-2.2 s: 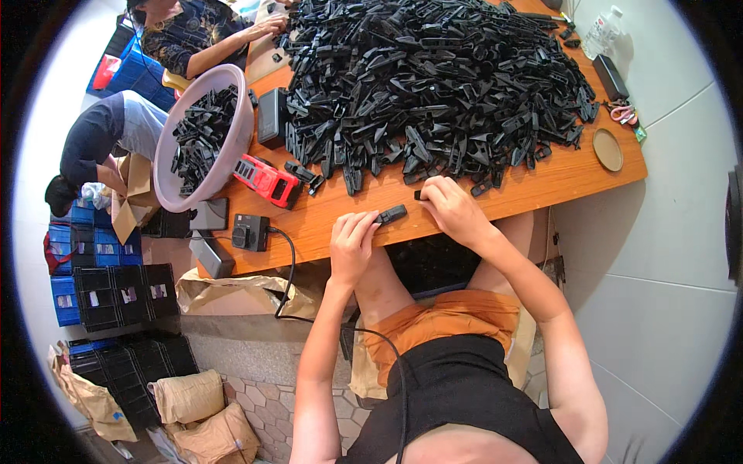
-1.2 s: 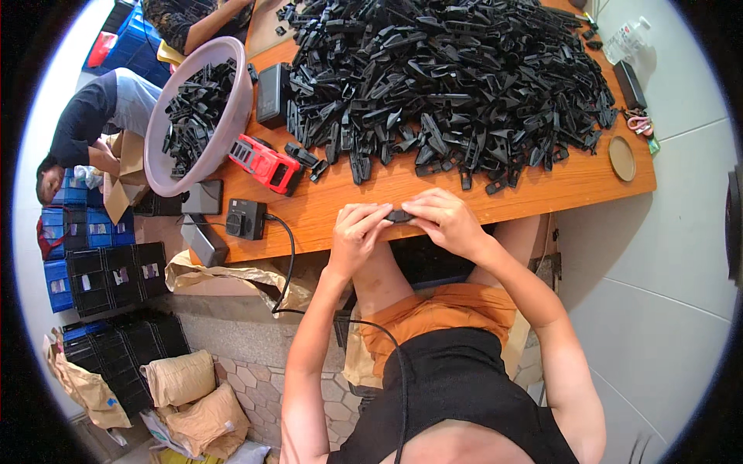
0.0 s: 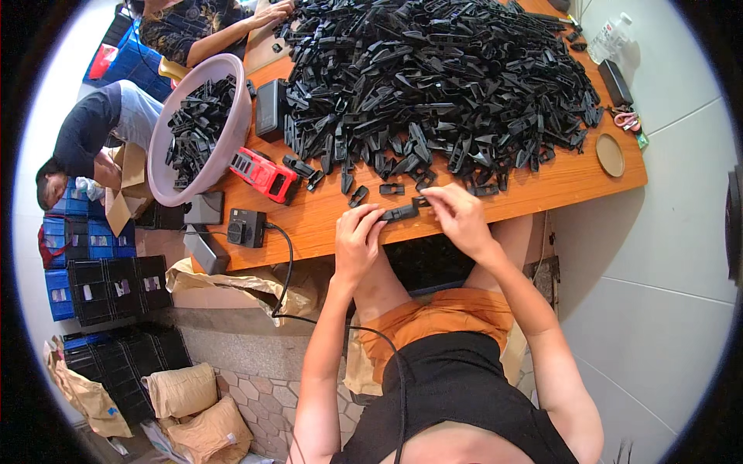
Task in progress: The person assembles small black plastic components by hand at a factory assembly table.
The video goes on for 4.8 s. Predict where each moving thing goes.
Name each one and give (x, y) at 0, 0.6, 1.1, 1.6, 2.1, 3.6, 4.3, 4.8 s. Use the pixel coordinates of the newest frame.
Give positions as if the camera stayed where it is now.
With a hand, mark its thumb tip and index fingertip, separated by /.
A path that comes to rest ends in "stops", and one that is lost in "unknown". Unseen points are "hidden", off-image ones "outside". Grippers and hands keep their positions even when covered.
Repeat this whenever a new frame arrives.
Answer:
long black plastic shell: (398, 213) (396, 219) (402, 237) hidden hidden hidden hidden hidden
small black plastic clip: (421, 201) (415, 218) (415, 233) hidden hidden hidden hidden hidden
long black plastic shell: (347, 180) (347, 180) (347, 180) (329, 202) (365, 210) hidden hidden hidden
small black plastic clip: (359, 196) (359, 196) (359, 196) (358, 207) (395, 210) hidden hidden hidden
long black plastic shell: hidden hidden hidden hidden hidden (394, 151) (388, 209) (394, 218)
small black plastic clip: hidden hidden hidden hidden hidden hidden (436, 181) (433, 199)
left hand: (381, 224)/(380, 211) (381, 227)/(381, 213) (374, 214)/(368, 203) (320, 200)/(322, 188) (357, 224)/(350, 205) (399, 156)/(394, 145) (380, 223)/(372, 209) (382, 228)/(380, 211)
right hand: (431, 204)/(428, 193) (426, 227)/(420, 209) (426, 238)/(420, 224) (369, 212)/(361, 202) (403, 217)/(393, 198) (430, 209)/(430, 195) (436, 196)/(430, 182) (444, 204)/(435, 191)

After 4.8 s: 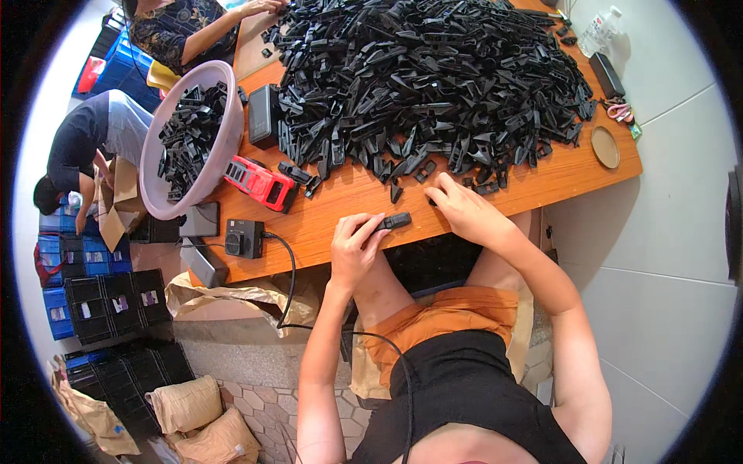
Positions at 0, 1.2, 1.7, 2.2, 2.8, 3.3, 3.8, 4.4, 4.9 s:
small black plastic clip: (433, 201) (400, 235) hidden hidden hidden hidden hidden hidden hidden
long black plastic shell: hidden hidden hidden (401, 153) (402, 209) (395, 214) (415, 256) hidden hidden
small black plastic clip: hidden hidden (411, 197) (425, 183) (424, 183) (416, 208) (429, 250) hidden hidden
long black plastic shell: hidden hidden hidden hidden hidden hidden hidden (371, 194) (387, 209)
left hand: (383, 232)/(380, 215) (383, 243)/(382, 226) (402, 204)/(400, 192) (403, 166)/(401, 155) (375, 223)/(383, 210) (382, 226)/(373, 209) (385, 205)/(380, 192) (367, 206)/(363, 202) (390, 222)/(389, 204)
right hand: (444, 205)/(435, 192) (404, 238)/(400, 221) (418, 209)/(419, 199) (426, 196)/(427, 178) (427, 192)/(428, 175) (419, 218)/(416, 200) (437, 254)/(427, 239) (399, 190)/(392, 173) (405, 199)/(394, 180)

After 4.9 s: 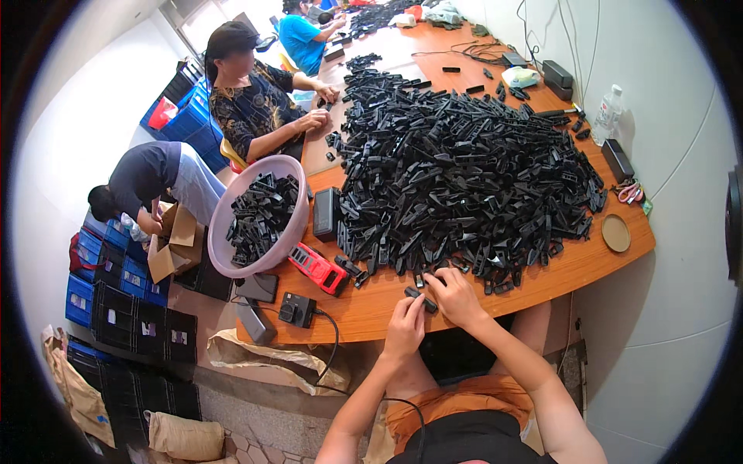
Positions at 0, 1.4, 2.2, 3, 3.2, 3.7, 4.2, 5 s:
long black plastic shell: (420, 299) (440, 339) hidden hidden hidden hidden hidden hidden
small black plastic clip: (427, 278) (453, 332) hidden hidden hidden hidden hidden hidden
long black plastic shell: hidden hidden (409, 298) (409, 308) (409, 307) (426, 331) hidden hidden
small black plastic clip: hidden hidden (436, 279) (427, 303) (426, 302) (437, 325) hidden hidden
long black plastic shell: hidden hidden hidden hidden hidden hidden (402, 270) (415, 302)
small black plastic clip: hidden hidden hidden hidden hidden hidden (437, 272) (446, 295)
left hand: (422, 310)/(422, 296) (398, 278)/(388, 266) (401, 300)/(396, 287) (400, 315)/(398, 299) (400, 315)/(398, 300) (413, 314)/(410, 299) (400, 286)/(398, 280) (409, 312)/(415, 289)
right hand: (436, 293)/(428, 276) (459, 336)/(452, 327) (440, 283)/(438, 273) (435, 308)/(431, 295) (435, 308)/(431, 294) (446, 326)/(441, 314) (441, 282)/(444, 272) (445, 300)/(445, 282)

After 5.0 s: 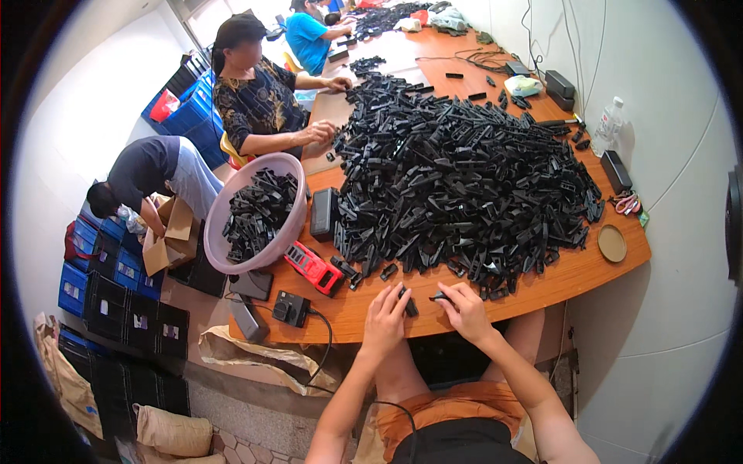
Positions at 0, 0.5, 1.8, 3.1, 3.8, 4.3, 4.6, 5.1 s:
long black plastic shell: (409, 303) (415, 302) (424, 331) hidden hidden hidden hidden hidden
small black plastic clip: (440, 297) (432, 301) (436, 326) hidden hidden hidden hidden hidden
long black plastic shell: hidden hidden hidden (439, 280) (417, 291) (438, 306) (439, 309) (444, 336)
small black plastic clip: hidden hidden hidden (466, 295) (443, 286) (455, 303) (452, 308) (457, 333)
left hand: (402, 313)/(408, 290) (406, 311)/(405, 294) (416, 306)/(414, 283) (434, 277)/(436, 275) (429, 318)/(425, 302) (430, 314)/(430, 300) (430, 316)/(430, 302) (451, 278)/(447, 266)
right hand: (439, 302)/(440, 284) (435, 306)/(432, 294) (444, 332)/(439, 319) (469, 300)/(466, 291) (445, 297)/(442, 284) (461, 308)/(460, 294) (460, 314)/(457, 299) (470, 330)/(466, 318)

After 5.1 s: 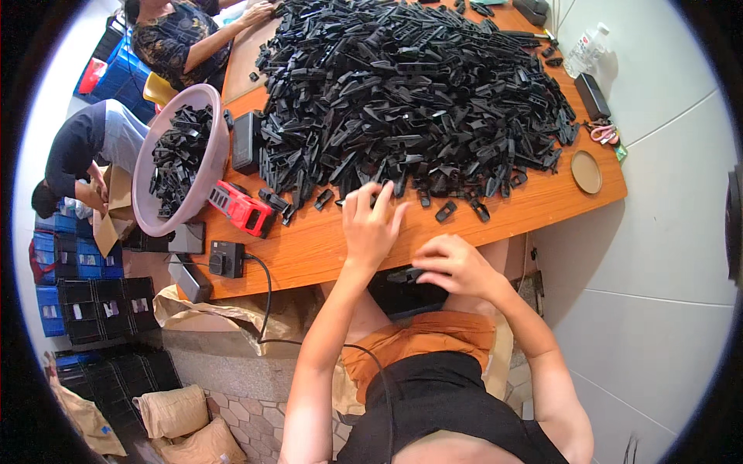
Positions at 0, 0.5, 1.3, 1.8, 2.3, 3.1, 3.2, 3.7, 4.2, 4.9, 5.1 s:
long black plastic shell: hidden (396, 217) (393, 245) (392, 252) hidden hidden hidden hidden hidden hidden hidden
small black plastic clip: (446, 211) (442, 214) (413, 242) (406, 250) hidden hidden hidden hidden hidden hidden hidden
long black plastic shell: hidden hidden hidden hidden (480, 190) (443, 235) (438, 236) (434, 241) hidden hidden hidden
small black plastic clip: hidden hidden hidden hidden (484, 218) (463, 231) (456, 235) (446, 242) hidden hidden hidden
long black plastic shell: hidden hidden hidden hidden hidden hidden hidden hidden (494, 166) (417, 219) (415, 216)
small black plastic clip: hidden hidden hidden hidden hidden hidden hidden hidden hidden (497, 207) (460, 227)
left hand: (401, 208)/(396, 195) (379, 239)/(381, 228) (384, 253)/(380, 239) (388, 262)/(385, 249) (484, 195)/(476, 182) (428, 243)/(431, 228) (428, 244)/(430, 227) (428, 248)/(427, 232) (496, 185)/(497, 166) (424, 237)/(413, 226) (415, 242)/(408, 232)
right hand: (427, 269)/(422, 256) (444, 225)/(435, 208) (425, 250)/(421, 234) (416, 261)/(411, 248) (478, 223)/(487, 212) (464, 238)/(463, 224) (461, 241)/(460, 226) (450, 254)/(450, 239) (500, 219)/(503, 210) (488, 216)/(493, 199) (460, 233)/(467, 224)

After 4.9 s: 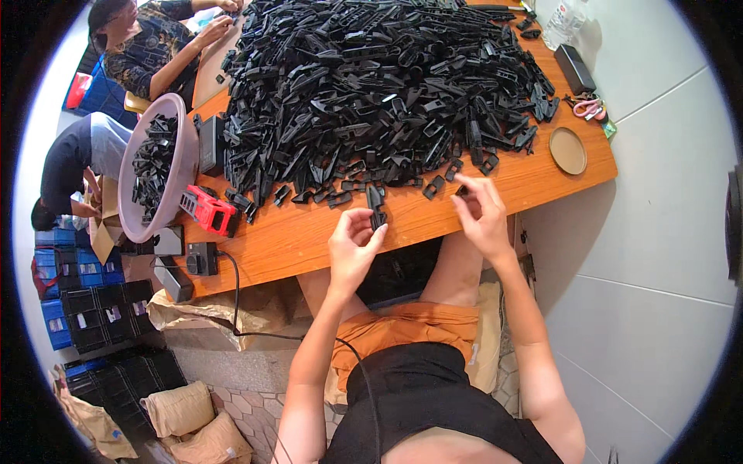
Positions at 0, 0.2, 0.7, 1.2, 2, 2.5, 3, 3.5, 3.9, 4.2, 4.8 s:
long black plastic shell: (376, 209) (375, 206) (353, 217) (357, 229) hidden hidden hidden hidden hidden hidden hidden
small black plastic clip: (462, 191) (422, 215) (375, 223) (375, 227) hidden hidden hidden hidden hidden hidden hidden
long black plastic shell: hidden hidden hidden hidden (307, 165) (346, 221) (359, 234) (356, 239) hidden hidden hidden
small black plastic clip: hidden hidden hidden hidden (384, 186) (385, 207) (377, 235) (368, 237) hidden hidden hidden
long black plastic shell: hidden hidden hidden hidden hidden hidden hidden hidden (300, 167) (303, 173) (356, 232)
small black plastic clip: hidden hidden hidden hidden (341, 200) (341, 200) (341, 200) (341, 200) (341, 200) (340, 203) (375, 208)
left hand: (384, 227)/(374, 216) (376, 232)/(368, 222) (355, 244)/(348, 226) (352, 236)/(342, 205) (303, 183)/(300, 168) (355, 255)/(354, 236) (347, 244)/(346, 226) (355, 245)/(347, 229) (303, 164)/(296, 163) (296, 184)/(291, 179) (344, 241)/(340, 226)
right hand: (453, 202)/(458, 184) (423, 221)/(430, 211) (374, 231)/(372, 211) (383, 234)/(378, 219) (377, 192)/(384, 177) (393, 209)/(386, 196) (379, 242)/(377, 226) (377, 245)/(369, 231) (360, 212)/(359, 195) (353, 209)/(350, 192) (387, 212)/(385, 200)

